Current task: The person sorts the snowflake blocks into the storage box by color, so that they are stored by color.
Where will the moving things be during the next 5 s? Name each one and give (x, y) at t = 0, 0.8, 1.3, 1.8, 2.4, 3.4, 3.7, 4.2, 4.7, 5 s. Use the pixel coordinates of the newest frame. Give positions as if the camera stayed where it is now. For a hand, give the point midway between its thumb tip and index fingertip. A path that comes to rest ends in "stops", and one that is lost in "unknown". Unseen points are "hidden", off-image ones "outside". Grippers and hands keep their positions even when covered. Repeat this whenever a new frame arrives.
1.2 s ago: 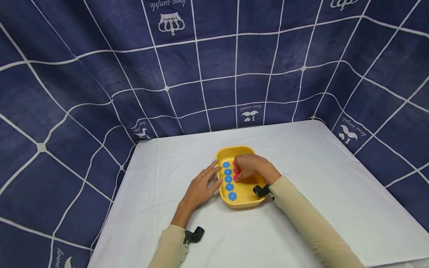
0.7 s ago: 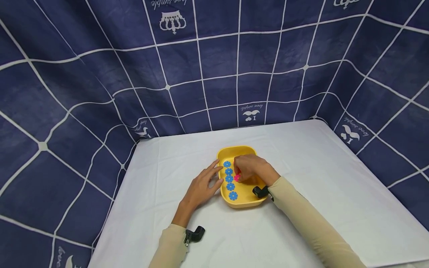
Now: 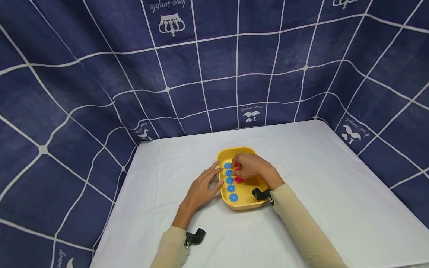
pink snowflake block: hidden hidden (272, 170) (272, 170) (271, 170) (268, 162) (266, 158) (257, 156) (243, 163) (238, 166)
right hand: (231, 175) (236, 167) (258, 160) (271, 166) (271, 172) (268, 165) (266, 160) (257, 159) (242, 166) (236, 168)

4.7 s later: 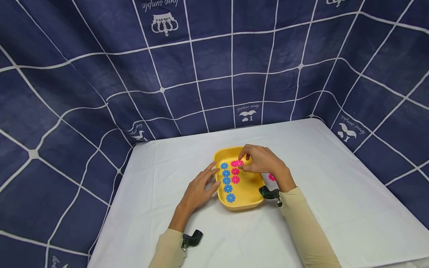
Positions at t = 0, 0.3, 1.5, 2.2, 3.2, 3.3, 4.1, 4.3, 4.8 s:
pink snowflake block: (239, 163) (234, 166) (233, 183) (235, 187) stops
right hand: (238, 166) (233, 169) (232, 186) (234, 191) (230, 185) (229, 182) (230, 173) (232, 172) (245, 164)

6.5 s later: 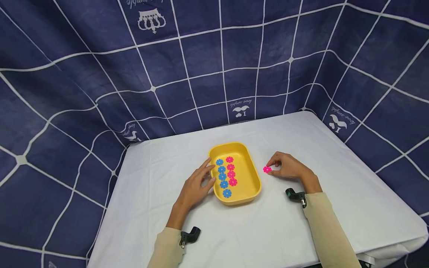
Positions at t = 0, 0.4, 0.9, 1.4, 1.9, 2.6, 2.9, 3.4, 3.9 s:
pink snowflake block: (267, 170) (267, 168) (263, 158) (253, 157) (239, 159) (227, 172) (228, 178) (234, 188) (234, 192)
right hand: (268, 172) (268, 169) (264, 162) (253, 160) (238, 162) (226, 174) (227, 180) (232, 191) (234, 195)

